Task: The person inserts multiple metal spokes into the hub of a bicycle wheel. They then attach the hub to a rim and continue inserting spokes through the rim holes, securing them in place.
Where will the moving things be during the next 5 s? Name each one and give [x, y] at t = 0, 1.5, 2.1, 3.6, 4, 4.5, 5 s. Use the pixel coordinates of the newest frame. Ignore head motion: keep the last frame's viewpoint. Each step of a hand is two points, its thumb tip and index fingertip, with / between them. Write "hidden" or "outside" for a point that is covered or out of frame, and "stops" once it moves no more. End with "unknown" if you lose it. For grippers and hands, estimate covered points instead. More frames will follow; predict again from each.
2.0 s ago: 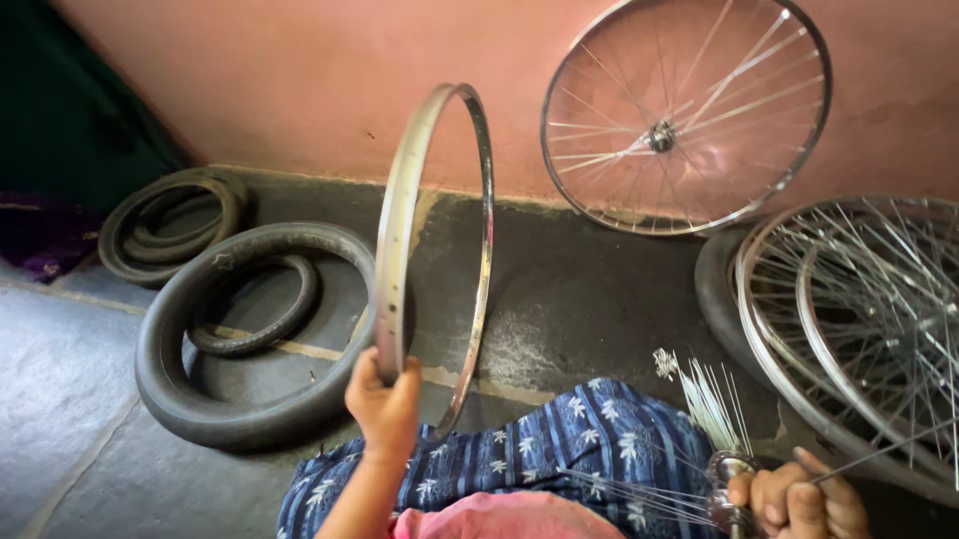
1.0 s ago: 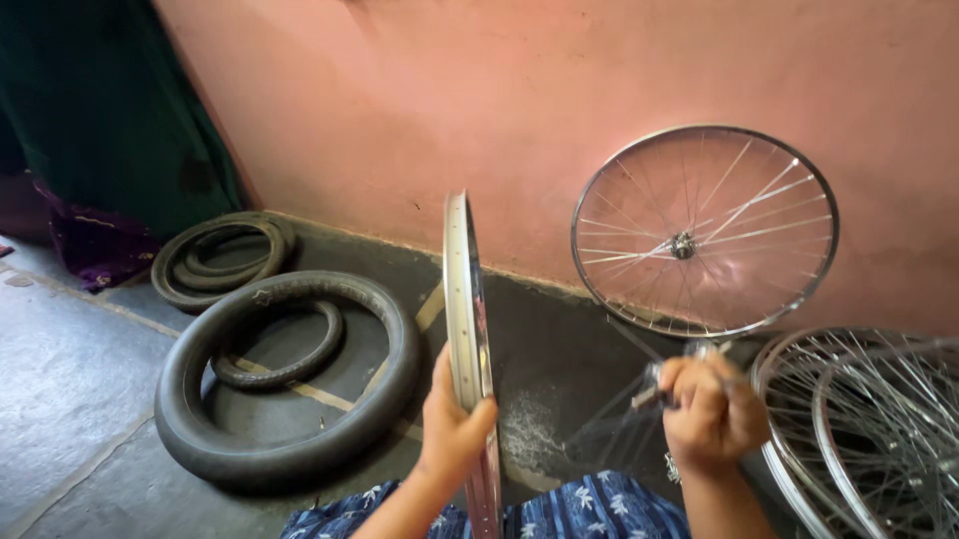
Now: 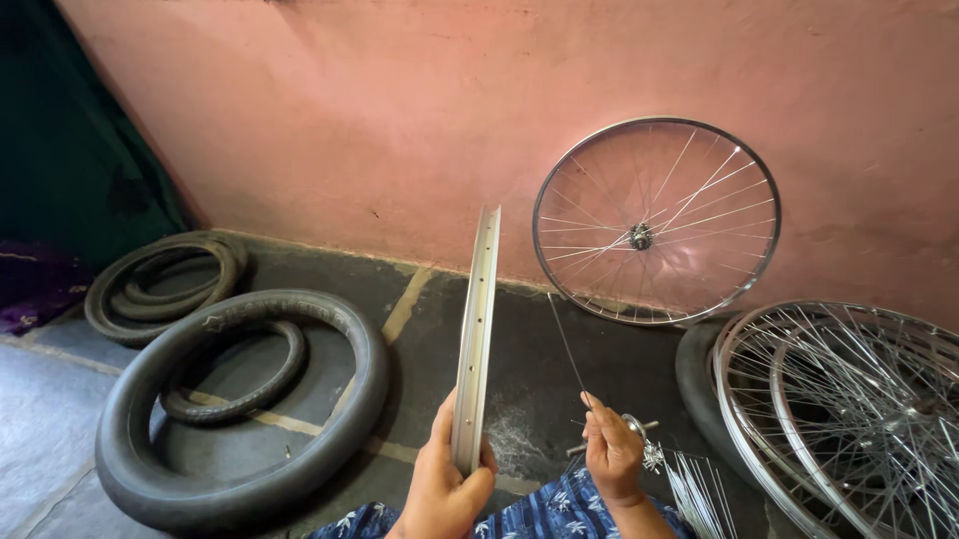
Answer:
bare silver bicycle rim: [474, 367] [411, 383] [396, 380] [478, 351] [481, 314] [481, 290] [481, 303]
wheel hub with loose spokes: [620, 436] [572, 422] [551, 423] [495, 433] [503, 401] [500, 382] [501, 387]
left hand: [482, 471]/[464, 383] [423, 464]/[374, 379] [404, 463]/[357, 378] [499, 397]/[493, 379] [501, 375]/[497, 354] [501, 364]/[495, 345] [499, 373]/[496, 354]
right hand: [587, 414]/[585, 393] [521, 412]/[512, 389] [503, 420]/[491, 398] [592, 388]/[599, 370] [639, 458]/[659, 448] [633, 443]/[648, 435] [637, 448]/[649, 442]

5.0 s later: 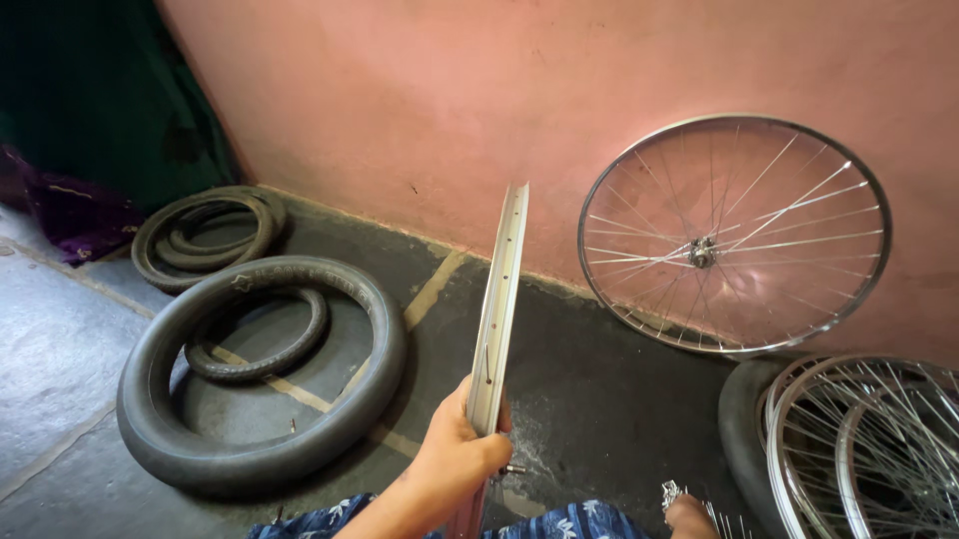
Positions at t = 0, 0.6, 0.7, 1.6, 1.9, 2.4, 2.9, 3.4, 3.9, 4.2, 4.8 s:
bare silver bicycle rim: [491, 352] [490, 358] [488, 368] [444, 504] [439, 505] [441, 498] [449, 495] [450, 495] [452, 500] [449, 504] [476, 478]
wheel hub with loose spokes: [501, 469] [505, 467] [504, 474] outside outside outside outside outside outside outside outside
small metal spoke nipple: hidden hidden hidden [423, 478] [423, 474] [425, 458] hidden hidden hidden hidden [469, 427]
left hand: [500, 449]/[501, 423] [506, 449]/[504, 422] [502, 454]/[500, 429] outside/[470, 527] outside/[472, 517] outside/[478, 504] outside/[485, 511] outside/[483, 521] outside/[479, 538] outside outside/[492, 535]
right hand: [660, 516]/[675, 511] [677, 471]/[686, 466] [664, 435]/[668, 433] [432, 462]/[428, 459] [442, 461]/[427, 457] [440, 445]/[425, 450] [412, 485]/[460, 463] [409, 481]/[450, 464] [405, 499]/[450, 480] outside/[441, 523] outside

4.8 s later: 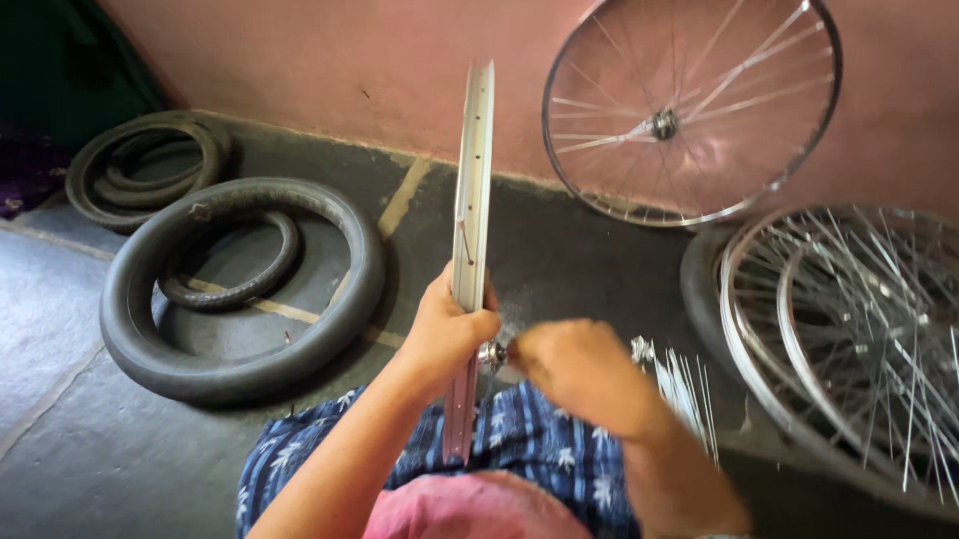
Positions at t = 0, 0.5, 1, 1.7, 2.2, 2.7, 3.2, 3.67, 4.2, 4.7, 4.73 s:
bare silver bicycle rim: [470, 262] [501, 201] [523, 184] [505, 244] [516, 232] [532, 242] [521, 241] [534, 238] [557, 246] [566, 251] [566, 251]
wheel hub with loose spokes: [489, 353] [497, 285] [508, 282] [509, 291] [497, 250] [496, 257] [508, 258] [549, 269] [565, 278] [581, 273] [581, 273]
small metal spoke nipple: [460, 223] [473, 148] [496, 148] hidden hidden hidden hidden hidden [569, 143] [587, 144] [588, 143]
left hand: [492, 322]/[488, 300] [514, 232]/[519, 211] [534, 228]/[534, 205] [515, 139]/[512, 130] [513, 137]/[482, 53] [531, 243]/[474, 167] [523, 304]/[483, 234] [529, 330]/[501, 278] [557, 353]/[528, 293] [571, 350]/[530, 295] [572, 349]/[530, 294]
right hand: [515, 360]/[518, 364] [516, 298]/[511, 288] [518, 287]/[519, 278] [528, 294]/[526, 283] [529, 292]/[519, 277] [517, 311]/[509, 288] [536, 290]/[516, 279] [545, 284]/[543, 274] [563, 281]/[562, 266] [576, 281]/[569, 267] [576, 280]/[570, 265]

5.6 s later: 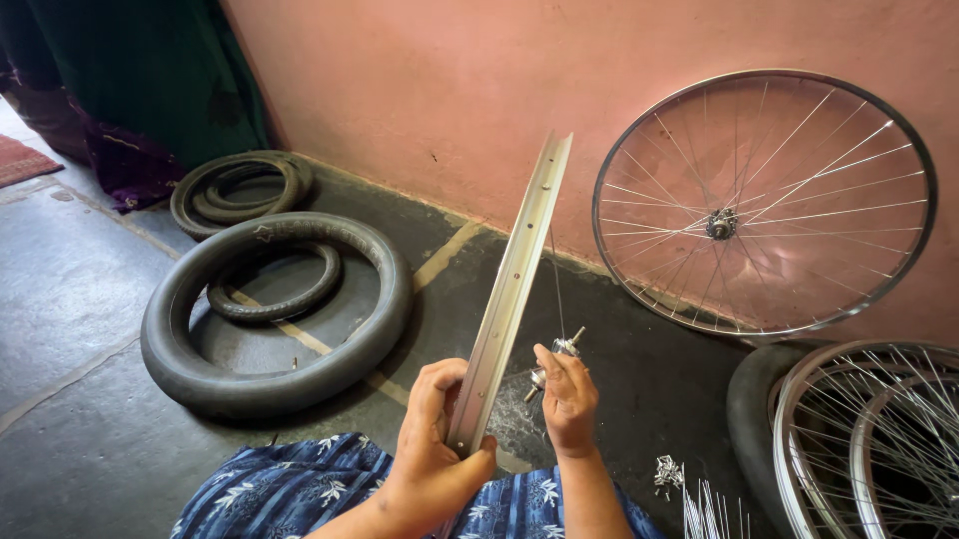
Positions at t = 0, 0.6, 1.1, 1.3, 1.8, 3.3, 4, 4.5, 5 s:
bare silver bicycle rim: [506, 307] [494, 304] [434, 302] [414, 293] [418, 279] [367, 377] [304, 401] [315, 389] [314, 388]
wheel hub with loose spokes: [554, 362] [529, 369] [476, 365] [455, 358] [435, 339] [380, 433] [260, 455] [267, 442] [269, 443]
small metal spoke nipple: [545, 187] [521, 182] hidden hidden hidden hidden hidden hidden hidden
small metal spoke nipple: hidden hidden hidden hidden hidden [531, 399] [160, 482] hidden hidden
left hand: [488, 439]/[470, 371] [483, 439]/[476, 371] [420, 439]/[420, 395] [403, 429]/[402, 388] [411, 416]/[414, 379] [371, 480]/[382, 407] [315, 508]/[327, 430] [327, 505]/[334, 438] [325, 514]/[330, 456]
right hand: [547, 367]/[537, 346] [517, 373]/[511, 352] [600, 366]/[602, 356] [651, 447]/[651, 441] [631, 471]/[655, 470] [532, 406]/[532, 395] [184, 492]/[161, 469] [175, 482]/[230, 474] [179, 511]/[188, 503]

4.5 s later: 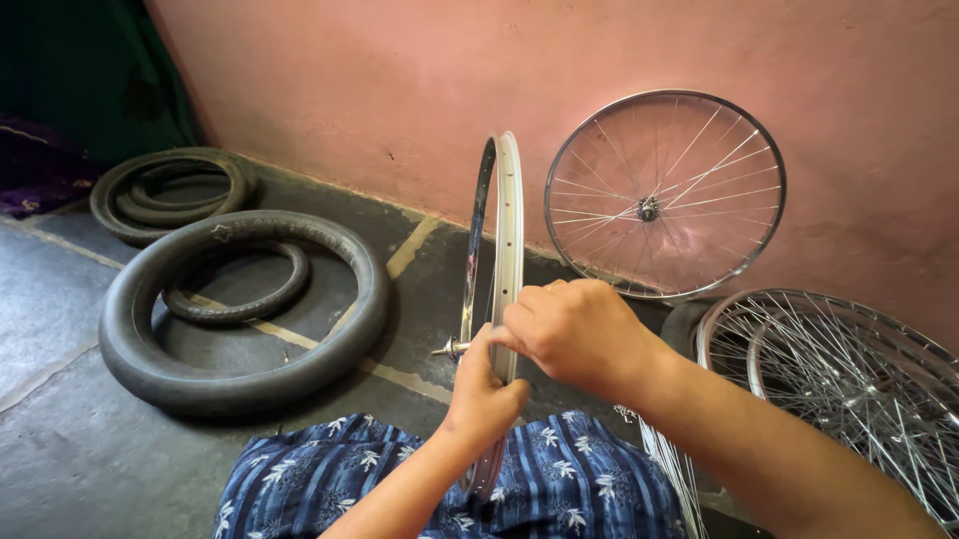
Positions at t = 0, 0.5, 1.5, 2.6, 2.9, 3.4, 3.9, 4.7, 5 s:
bare silver bicycle rim: [496, 307] [496, 306] [496, 294] [505, 285] [526, 265] [532, 268] [509, 303] [493, 304] [484, 305]
wheel hub with loose spokes: [465, 347] [467, 348] [474, 346] [495, 341] [506, 305] [536, 290] [508, 314] [502, 321] [490, 317]
small metal spoke nipple: hidden hidden hidden hidden [516, 234] [532, 201] [552, 163] [526, 178] [516, 179]
left hand: [520, 378]/[516, 336] [521, 383]/[517, 347] [531, 396]/[516, 367] [508, 381]/[506, 351] [523, 296]/[512, 250] [514, 338]/[517, 322] [528, 336]/[519, 313] [506, 357]/[489, 341] [491, 373]/[498, 345]
right hand: [497, 338]/[530, 329] [510, 350]/[518, 343] [496, 365]/[508, 363] [504, 353]/[511, 363] [497, 358]/[500, 357] [503, 357]/[501, 342] [522, 368]/[511, 366] [499, 324]/[491, 325] [499, 341]/[488, 343]

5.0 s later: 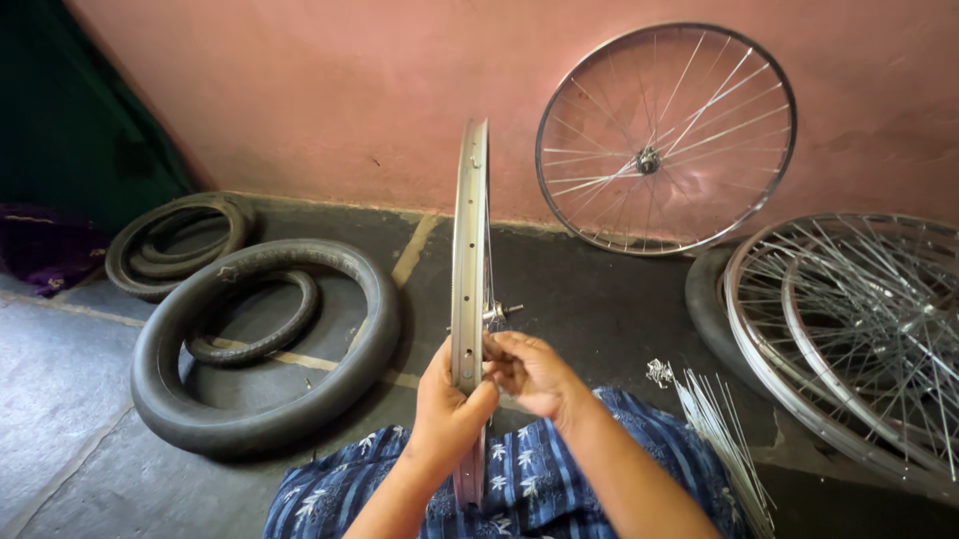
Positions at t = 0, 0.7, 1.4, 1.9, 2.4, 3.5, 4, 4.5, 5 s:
bare silver bicycle rim: [469, 307] [465, 258] [469, 265] [470, 264] [481, 244] [478, 295] [486, 289] [490, 290] [497, 291]
wheel hub with loose spokes: [490, 313] [478, 273] [482, 290] [484, 287] [472, 266] [463, 315] [467, 311] [473, 311] [480, 314]
small metal spoke nipple: [475, 163] [464, 161] [474, 182] [475, 180] [482, 154] [474, 180] [485, 180] [488, 182] [498, 186]
left hand: [489, 379]/[492, 347] [484, 363]/[474, 328] [475, 358]/[486, 361] [477, 352]/[487, 355] [494, 355]/[487, 314] [508, 392]/[496, 355] [515, 393]/[505, 364] [523, 395]/[512, 366] [525, 400]/[518, 372]
right hand: [504, 337]/[493, 341] [636, 355]/[651, 354] [640, 351]/[651, 352] [637, 336]/[652, 341] [616, 295]/[624, 294] [491, 393]/[480, 383] [490, 391]/[492, 381] [497, 393]/[501, 386] [491, 396]/[518, 363]

